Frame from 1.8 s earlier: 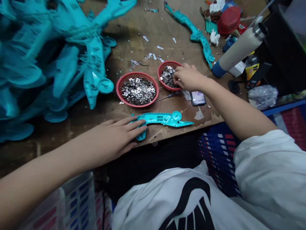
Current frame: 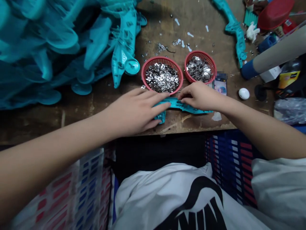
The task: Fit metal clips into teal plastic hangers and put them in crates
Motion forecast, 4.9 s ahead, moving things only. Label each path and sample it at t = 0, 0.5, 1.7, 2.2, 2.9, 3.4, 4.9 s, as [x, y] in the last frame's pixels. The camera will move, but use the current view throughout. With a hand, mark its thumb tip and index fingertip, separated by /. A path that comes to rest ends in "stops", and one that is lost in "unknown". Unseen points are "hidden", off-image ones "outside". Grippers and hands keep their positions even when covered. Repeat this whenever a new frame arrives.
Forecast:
teal plastic hanger: [162, 106] [160, 107] [154, 110] [155, 110] [154, 110] [154, 111] [153, 113]
small metal clip: [178, 98] [183, 99] [175, 106] [175, 106] [175, 106] [172, 108] [173, 111]
small metal clip: hidden hidden hidden hidden [157, 91] [164, 99] [165, 104]
left hand: [157, 118]/[171, 107] [159, 104]/[166, 92] [155, 94]/[160, 93] [154, 94]/[160, 97] [154, 90]/[157, 95] [161, 96]/[163, 103] [161, 104]/[165, 111]
right hand: [183, 100]/[175, 103] [186, 100]/[179, 102] [180, 111]/[180, 113] [179, 112]/[179, 112] [178, 113]/[177, 112] [175, 112]/[173, 112] unknown

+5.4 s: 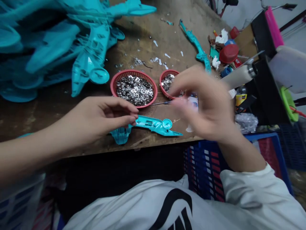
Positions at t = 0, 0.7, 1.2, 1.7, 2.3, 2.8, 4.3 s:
teal plastic hanger: [122, 129] [122, 129] [130, 125] [128, 127] [127, 128] [128, 121] [123, 125]
thin metal screwdriver: [163, 103] [163, 103] [163, 103] [163, 103] [163, 103] [162, 105] [153, 123]
small metal clip: [135, 120] [136, 123] [147, 111] [145, 122] [143, 121] hidden hidden

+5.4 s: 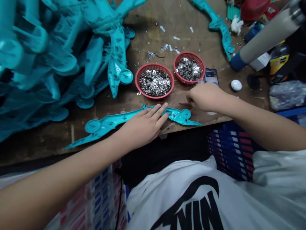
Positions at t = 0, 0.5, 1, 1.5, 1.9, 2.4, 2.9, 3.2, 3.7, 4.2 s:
thin metal screwdriver: [187, 103] [189, 91] stops
right hand: [193, 101]/[191, 103] [215, 66]/[213, 62] [210, 71]/[208, 70] [213, 76]/[210, 72] [211, 75]/[209, 72] [212, 74]/[208, 71] [213, 75]/[208, 72] [211, 75]/[208, 71] [209, 73]/[207, 72] [210, 72]/[208, 71]

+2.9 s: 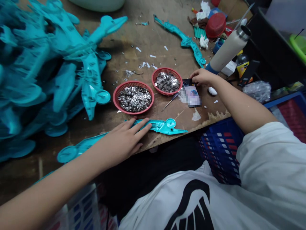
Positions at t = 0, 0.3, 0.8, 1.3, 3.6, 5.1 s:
white earbud case: [212, 91] [212, 91] [212, 91] [212, 91] [212, 91] [188, 115]
left hand: [138, 140]/[150, 126] [139, 139]/[150, 126] [140, 140]/[150, 126] [140, 141]/[150, 126] [135, 155]/[152, 144] [184, 162]/[169, 115]
right hand: [192, 84]/[187, 81] [191, 84]/[187, 81] [188, 83]/[187, 81] [189, 81]/[187, 81] [218, 91]/[218, 90] [189, 116]/[184, 109]

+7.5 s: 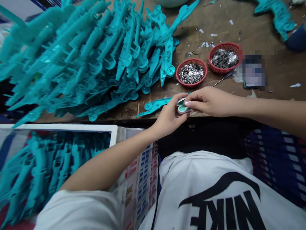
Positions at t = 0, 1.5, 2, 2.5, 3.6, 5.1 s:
white earbud case: [183, 107] [172, 93] [171, 92] [171, 92] [178, 98] [181, 103]
left hand: [189, 115]/[188, 96] [181, 94]/[177, 80] [163, 78]/[175, 80] [175, 90]/[174, 82] [182, 96]/[182, 83] [182, 93]/[182, 86]

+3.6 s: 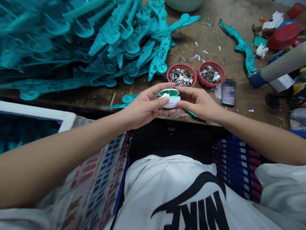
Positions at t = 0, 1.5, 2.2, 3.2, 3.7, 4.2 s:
teal plastic hanger: [155, 104] [155, 104] [155, 104] [169, 96] [170, 95] [172, 96]
white earbud case: [169, 99] [169, 106] [250, 74] [245, 84] stops
left hand: [175, 98]/[175, 86] [173, 96]/[171, 89] [164, 141]/[175, 138] [154, 117]/[172, 111] [166, 113]/[176, 108] [167, 115]/[179, 108]
right hand: [169, 109]/[162, 95] [166, 112]/[164, 98] [243, 74]/[252, 77] [213, 81]/[207, 78] [210, 73]/[209, 78] unknown

